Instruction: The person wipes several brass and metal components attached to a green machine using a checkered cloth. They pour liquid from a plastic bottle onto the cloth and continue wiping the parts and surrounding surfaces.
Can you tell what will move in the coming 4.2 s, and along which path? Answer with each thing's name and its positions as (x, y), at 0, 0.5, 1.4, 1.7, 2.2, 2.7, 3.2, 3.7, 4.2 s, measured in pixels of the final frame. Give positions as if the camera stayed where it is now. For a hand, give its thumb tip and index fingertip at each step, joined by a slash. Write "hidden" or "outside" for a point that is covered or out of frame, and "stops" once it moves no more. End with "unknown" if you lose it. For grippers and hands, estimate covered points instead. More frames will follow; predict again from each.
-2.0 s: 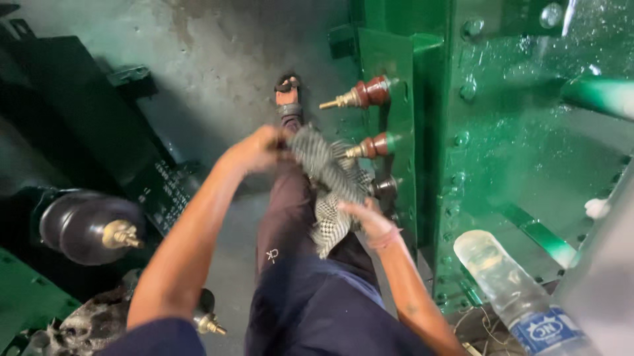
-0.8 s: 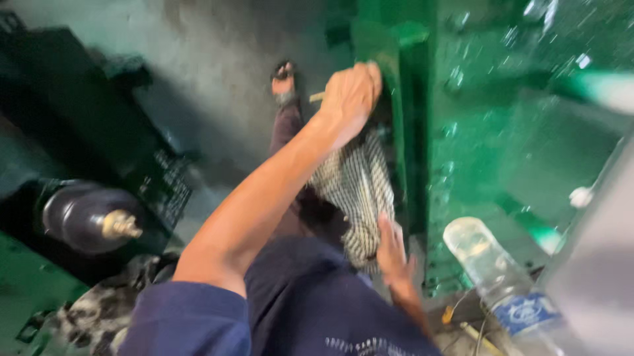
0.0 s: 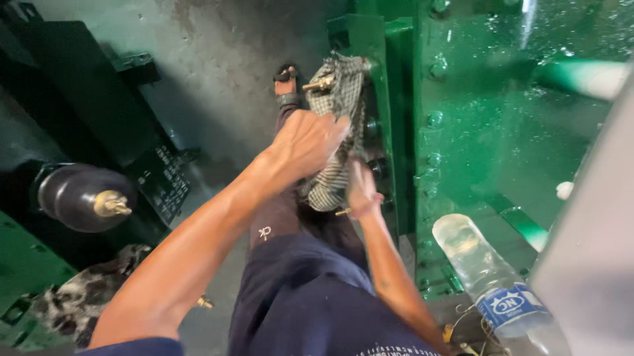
checkered cloth: (337, 124) (339, 114) (334, 181) (369, 165) (347, 158) (345, 194) (345, 176) (368, 229) (366, 207)
left hand: (336, 142)/(339, 131) (359, 147)/(358, 142) (272, 90)/(276, 79) (366, 61)/(350, 53) (329, 73)/(316, 73) (320, 86)/(330, 79) (324, 45)/(337, 35) (311, 133)/(321, 123) (331, 130)/(340, 122)
right hand: (350, 169)/(351, 163) (348, 172)/(350, 166) (391, 259)/(387, 243) (387, 237)/(388, 228) (361, 230)/(360, 211) (368, 274)/(368, 260) (359, 259)/(360, 242) (396, 307)/(393, 294) (389, 274)/(384, 281)

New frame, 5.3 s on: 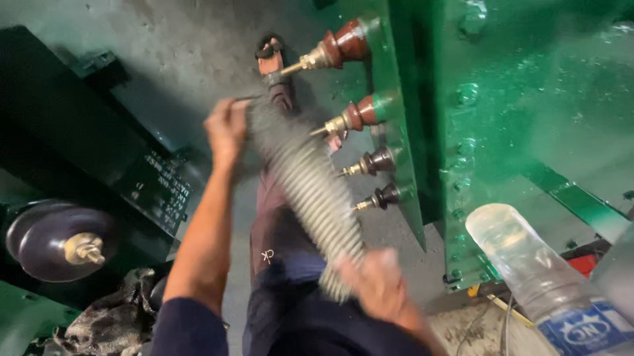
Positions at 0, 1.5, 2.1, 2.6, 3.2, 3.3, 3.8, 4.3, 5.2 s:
checkered cloth: (309, 188) (371, 211) (371, 198) (357, 180) (357, 227) (367, 224) (396, 237) (400, 214) (400, 204)
left hand: (241, 104)/(241, 102) (393, 144)/(388, 144) (363, 131)/(363, 98) (349, 95)/(346, 76) (363, 108)/(354, 57) (353, 148)/(336, 120) (375, 144)/(371, 130) (362, 146)/(341, 101) (339, 133)/(357, 119)
right hand: (355, 259)/(346, 242) (398, 250)/(398, 232) (380, 221)/(375, 230) (372, 213)/(373, 205) (368, 261)/(367, 265) (382, 273)/(376, 273) (410, 295)/(403, 297) (427, 286)/(427, 277) (427, 288)/(424, 277)

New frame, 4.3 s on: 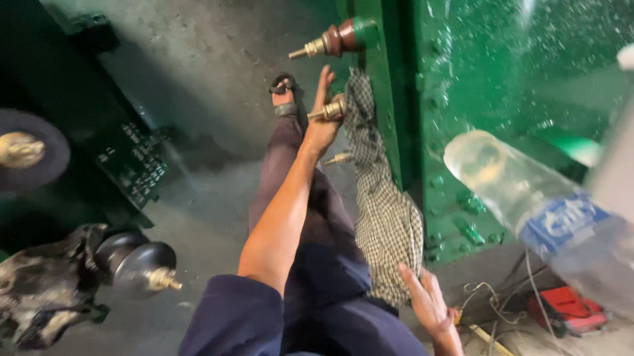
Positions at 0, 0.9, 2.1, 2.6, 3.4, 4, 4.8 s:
checkered cloth: (381, 198) (381, 179) (358, 142) (358, 151) (353, 176) (282, 217) (375, 193)
left hand: (345, 110)/(327, 59) (322, 87)/(341, 77) (349, 166)/(352, 155) (354, 152)/(353, 145) (339, 141)/(335, 135) (228, 82)/(234, 82) (369, 165)/(374, 151)
right hand: (406, 272)/(407, 266) (406, 280)/(404, 268) (368, 204)/(364, 187) (353, 193)/(356, 192) (359, 224)/(376, 232) (340, 300)/(336, 286) (390, 226)/(390, 214)

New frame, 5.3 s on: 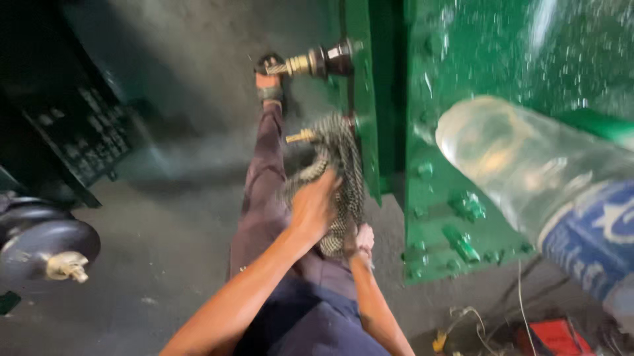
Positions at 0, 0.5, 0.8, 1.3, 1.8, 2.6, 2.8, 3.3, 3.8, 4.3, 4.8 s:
checkered cloth: (339, 178) (330, 184) (319, 238) (341, 194) (376, 223) (224, 279) (239, 312) outside outside outside outside
clear plastic bottle with blue label: (560, 198) (560, 198) (560, 198) (560, 198) (560, 198) (471, 135) (438, 317) outside outside outside outside
white bottle cap: hidden hidden hidden hidden outside (464, 110) (456, 328) outside outside outside outside
left hand: (330, 184)/(330, 176) (289, 99)/(287, 103) (247, 153)/(252, 152) (347, 112)/(348, 101) (329, 172)/(338, 142) (220, 291)/(221, 267) (250, 330)/(254, 309) outside outside outside outside
right hand: (349, 215)/(351, 199) (351, 281)/(345, 271) (370, 308)/(354, 289) (349, 254)/(353, 238) (366, 266)/(386, 249) (403, 141)/(520, 116) (383, 314)/(474, 294) outside outside/(603, 348) (610, 328)/outside outside

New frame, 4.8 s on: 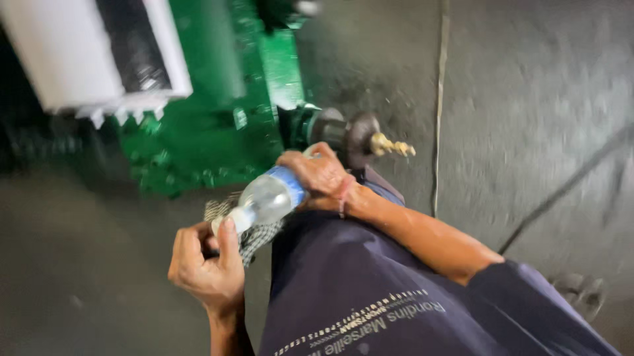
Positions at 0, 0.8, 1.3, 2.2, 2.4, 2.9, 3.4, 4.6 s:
checkered cloth: (248, 227) (262, 164) (252, 193) (197, 217) (174, 247) (199, 296) (255, 300) (247, 278)
clear plastic bottle with blue label: (277, 191) (367, 117) (302, 136) (334, 134) (329, 145) (277, 252) (281, 306) (265, 282)
white bottle cap: (223, 226) (190, 149) stops
left hand: (232, 218)/(219, 226) (219, 144)/(203, 150) (227, 180)/(212, 167) (220, 224)/(200, 234) (150, 251)/(139, 244) (162, 279)/(159, 283) (195, 275)/(203, 268) (178, 268)/(199, 236)
right hand: (293, 204)/(280, 161) (371, 139)/(397, 86) (329, 145)/(324, 91) (348, 147)/(346, 90) (343, 151)/(339, 91) (322, 222)/(293, 175) (330, 273)/(292, 216) (323, 259)/(284, 186)

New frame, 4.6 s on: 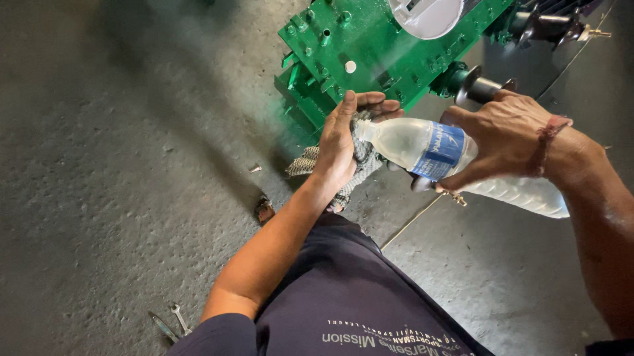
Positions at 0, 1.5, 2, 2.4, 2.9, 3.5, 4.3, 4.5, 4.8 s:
checkered cloth: (352, 158) (348, 165) (322, 136) (289, 101) (370, 107) (367, 47) (330, 159) (331, 160) (355, 136)
clear plastic bottle with blue label: (446, 155) (417, 161) (384, 164) (422, 145) (403, 111) (406, 110) (361, 61) stops
white bottle cap: (351, 67) (351, 67) (351, 67) (339, 81) (400, 73) (434, 55) (355, 60) (355, 68) (365, 48)
left hand: (346, 92)/(381, 97) (351, 92)/(377, 91) (337, 92)/(335, 105) (343, 90)/(334, 74) (390, 85)/(383, 79) (416, 88)/(412, 64) (323, 163)/(311, 141) (322, 164)/(319, 148) (358, 156)/(359, 141)
right hand: (444, 194)/(453, 137) (411, 205)/(421, 136) (353, 189)/(374, 158) (389, 177)/(417, 143) (384, 151)/(400, 113) (399, 168)/(388, 118) (332, 95)/(360, 58) (330, 98)/(361, 59) (350, 146)/(353, 120)

